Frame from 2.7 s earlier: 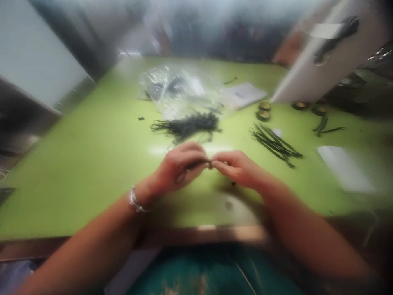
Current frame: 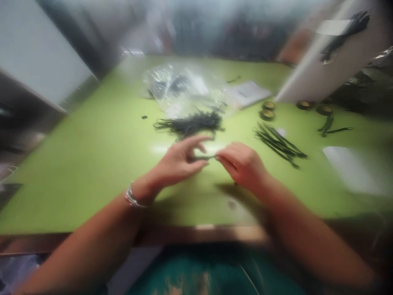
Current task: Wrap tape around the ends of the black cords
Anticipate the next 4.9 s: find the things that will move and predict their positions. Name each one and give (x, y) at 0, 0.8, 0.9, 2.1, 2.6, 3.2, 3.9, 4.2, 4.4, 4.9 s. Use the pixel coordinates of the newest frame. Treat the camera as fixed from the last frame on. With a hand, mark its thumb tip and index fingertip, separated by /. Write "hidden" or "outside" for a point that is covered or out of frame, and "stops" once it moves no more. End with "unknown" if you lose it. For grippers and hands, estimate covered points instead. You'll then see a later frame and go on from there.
black tape roll: (192, 157) (191, 157) (191, 156) (200, 160) (207, 181) (218, 217) hidden hidden hidden (223, 186)
black looped cord: (206, 157) (206, 155) (206, 155) (209, 157) (219, 184) (236, 229) hidden hidden hidden (305, 149)
left hand: (206, 162)/(211, 142) (206, 159)/(210, 149) (206, 159)/(210, 140) (205, 164)/(211, 158) (213, 163)/(206, 173) (238, 244)/(229, 239) unknown
right hand: (217, 157)/(216, 160) (213, 159)/(213, 166) (216, 158)/(214, 162) (214, 153)/(218, 169) (210, 170)/(215, 178) (242, 242)/(265, 257) outside unknown

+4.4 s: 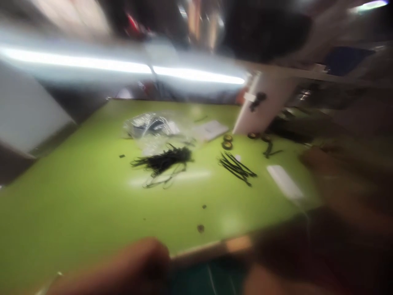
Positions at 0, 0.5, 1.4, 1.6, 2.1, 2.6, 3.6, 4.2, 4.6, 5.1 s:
black tape roll: hidden (186, 213) (169, 197) (170, 196) (173, 200) (168, 196) (166, 198) (171, 196) (169, 199) (169, 200)
black looped cord: hidden hidden hidden hidden hidden hidden (178, 173) (173, 172) (150, 188) (151, 189)

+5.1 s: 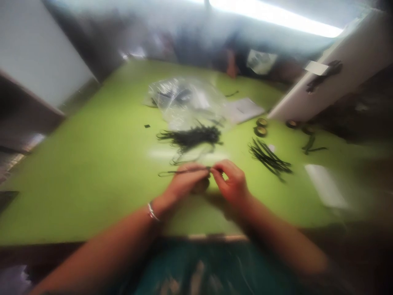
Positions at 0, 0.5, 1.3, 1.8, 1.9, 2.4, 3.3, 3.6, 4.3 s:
black tape roll: (200, 183) (199, 180) (199, 185) (195, 173) (195, 173) (199, 186) (199, 183) (198, 183) (198, 174)
black looped cord: (189, 170) (191, 168) (191, 166) (193, 167) (194, 169) (195, 167) (198, 169) (200, 168) (209, 173)
left hand: (210, 170)/(209, 171) (210, 165)/(209, 175) (209, 164)/(204, 175) (211, 168)/(209, 173) (211, 170)/(209, 173) (211, 169)/(205, 178) (210, 177)/(212, 178) (210, 169)/(208, 178) (215, 177)/(209, 179)
right hand: (215, 170)/(213, 174) (221, 162)/(218, 167) (214, 175)/(205, 173) (220, 163)/(216, 166) (214, 169)/(214, 175) (216, 176)/(210, 179) (218, 175)/(216, 179) (218, 174)/(215, 175) (214, 176)/(216, 183)

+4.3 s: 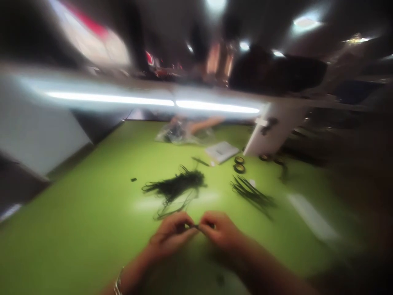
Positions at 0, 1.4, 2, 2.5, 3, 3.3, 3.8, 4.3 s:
black tape roll: (182, 229) (181, 232) (181, 245) (181, 241) (180, 232) (179, 228) (175, 223) (179, 229)
black looped cord: (190, 227) (189, 230) (184, 231) (188, 229) (193, 226) (191, 225) (190, 217) (191, 224)
left hand: (199, 229)/(194, 233) (192, 235)/(194, 237) (195, 228)/(191, 238) (192, 226)/(187, 235) (190, 230)/(192, 229) (192, 229)/(192, 229) (189, 221)/(187, 225) (192, 228)/(195, 223)
right hand: (200, 228)/(202, 236) (200, 230)/(200, 242) (205, 231)/(199, 230) (188, 189)/(185, 183) (197, 226)/(198, 237) (200, 224)/(204, 233) (201, 215)/(197, 213) (197, 224)/(196, 227)

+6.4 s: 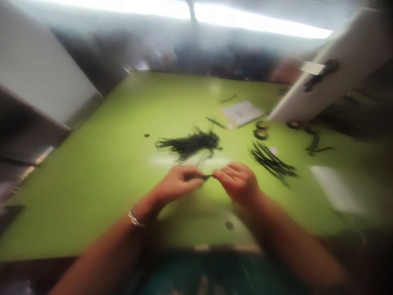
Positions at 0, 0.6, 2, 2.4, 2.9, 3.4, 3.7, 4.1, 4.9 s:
black tape roll: (192, 179) hidden (194, 175) (190, 177) (196, 180) (194, 180) (199, 191) (207, 209) (203, 202)
black looped cord: (207, 176) (207, 181) (209, 175) (208, 176) (207, 182) (208, 180) (213, 196) (221, 214) (248, 175)
left hand: (204, 182)/(207, 181) (204, 183)/(209, 183) (206, 183)/(208, 163) (207, 177)/(204, 181) (208, 183)/(210, 177) (209, 182)/(208, 184) (213, 200)/(212, 200) (222, 217)/(220, 219) (216, 281)/(222, 286)
right hand: (218, 176)/(212, 176) (211, 180)/(212, 190) (217, 175)/(217, 178) (213, 179)/(210, 176) (212, 182)/(216, 191) (211, 180)/(214, 188) (216, 199)/(220, 203) (227, 223)/(234, 229) unknown

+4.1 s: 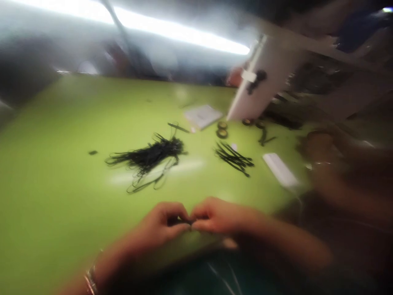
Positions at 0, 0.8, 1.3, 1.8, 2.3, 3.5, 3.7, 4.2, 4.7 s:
black tape roll: (174, 221) (169, 215) (165, 211) (170, 206) (168, 205) (159, 201) (160, 202) (171, 207) (175, 197)
black looped cord: (189, 222) (213, 175) (223, 155) hidden hidden hidden hidden hidden hidden
thin black cord: (188, 104) (188, 104) (188, 104) (188, 104) hidden (163, 98) (190, 119) (196, 180) (206, 138)
left hand: (190, 224)/(189, 227) outside (177, 198)/(174, 203) (179, 199)/(176, 205) (177, 198)/(174, 205) (167, 185)/(168, 193) (168, 184)/(169, 192) (181, 187)/(180, 192) (184, 181)/(183, 185)

